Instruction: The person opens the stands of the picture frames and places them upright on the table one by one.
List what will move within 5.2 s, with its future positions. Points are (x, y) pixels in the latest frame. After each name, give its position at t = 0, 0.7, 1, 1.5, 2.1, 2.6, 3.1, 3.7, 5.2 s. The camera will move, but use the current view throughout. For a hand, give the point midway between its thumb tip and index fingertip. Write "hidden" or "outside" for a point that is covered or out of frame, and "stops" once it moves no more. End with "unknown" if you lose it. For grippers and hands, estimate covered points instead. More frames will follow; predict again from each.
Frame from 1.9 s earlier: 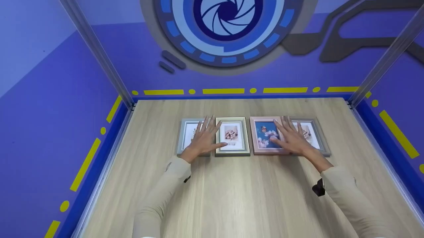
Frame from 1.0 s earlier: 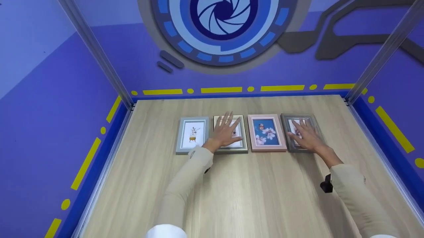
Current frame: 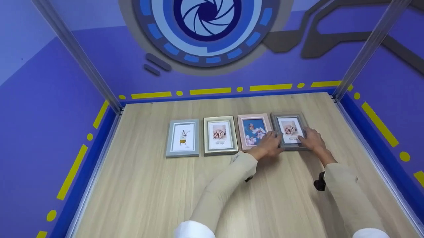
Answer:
silver-gray picture frame: (291, 131) (292, 130) (293, 130) (296, 134) (298, 127) (276, 124) (252, 125) (237, 128) (242, 123)
left hand: (285, 143) (296, 147) (296, 147) (296, 147) (295, 141) (264, 136) (241, 141) (227, 141) (243, 136)
right hand: (304, 134) (311, 140) (312, 140) (314, 143) (314, 138) (289, 129) (270, 126) (258, 130) unknown

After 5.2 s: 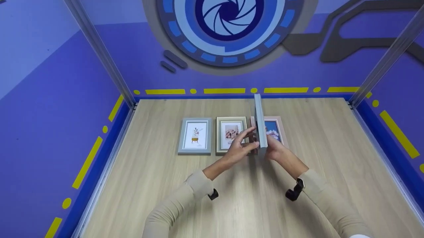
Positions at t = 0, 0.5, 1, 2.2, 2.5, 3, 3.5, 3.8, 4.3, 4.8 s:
silver-gray picture frame: (260, 124) (263, 126) (266, 128) (262, 127) (264, 128) (273, 128) (281, 125) (290, 124) (309, 123) (324, 125)
left hand: (259, 137) (259, 140) (251, 136) (256, 131) (261, 135) (262, 137) (266, 134) (272, 133) (290, 130) (304, 129)

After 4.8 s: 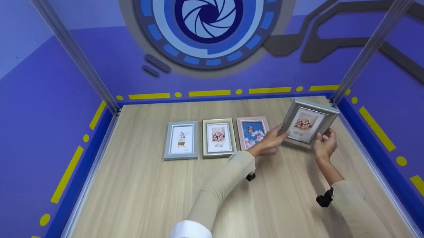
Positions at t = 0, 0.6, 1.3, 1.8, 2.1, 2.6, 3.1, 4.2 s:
pink picture frame: (255, 135) (255, 135) (255, 135) (255, 135) (238, 139) (246, 132) (249, 130) (249, 139)
left hand: (288, 129) (287, 134) (274, 138) (252, 140) (248, 145) (257, 146) (253, 149) (242, 147)
right hand: (324, 133) (324, 136) (325, 140) (282, 141) (267, 134) (264, 132) (265, 132) (268, 128)

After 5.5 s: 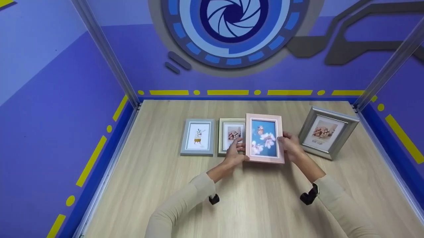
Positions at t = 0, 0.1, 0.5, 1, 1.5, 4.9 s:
left hand: (248, 151) (248, 152) (246, 155) (252, 153) (259, 149) (253, 144)
right hand: (282, 137) (280, 138) (275, 139) (275, 141) (271, 142) (274, 146)

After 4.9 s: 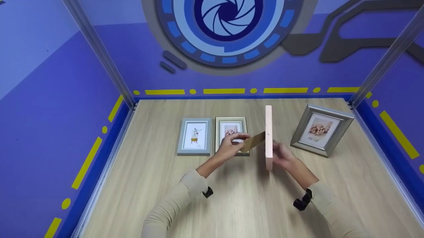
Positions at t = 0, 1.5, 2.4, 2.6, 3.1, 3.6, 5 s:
pink picture frame: (269, 137) (265, 135) (271, 124) (274, 124) stops
left hand: (250, 142) (248, 142) (255, 131) (257, 131) (258, 133) (259, 134) (220, 145)
right hand: (270, 145) (282, 138) (291, 127) (293, 125) (293, 126) (292, 127) (245, 140)

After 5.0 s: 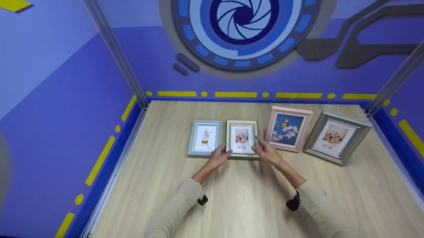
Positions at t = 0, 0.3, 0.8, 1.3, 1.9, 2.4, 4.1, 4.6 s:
pale gold picture frame: (242, 139) (242, 139) (242, 138) (243, 139) (243, 137) (243, 135) (259, 138) (259, 139)
left hand: (231, 148) (233, 147) (235, 151) (234, 152) (230, 153) (229, 150) (255, 150) (256, 154)
right hand: (256, 145) (251, 137) (252, 138) (252, 139) (255, 135) (260, 134) unknown

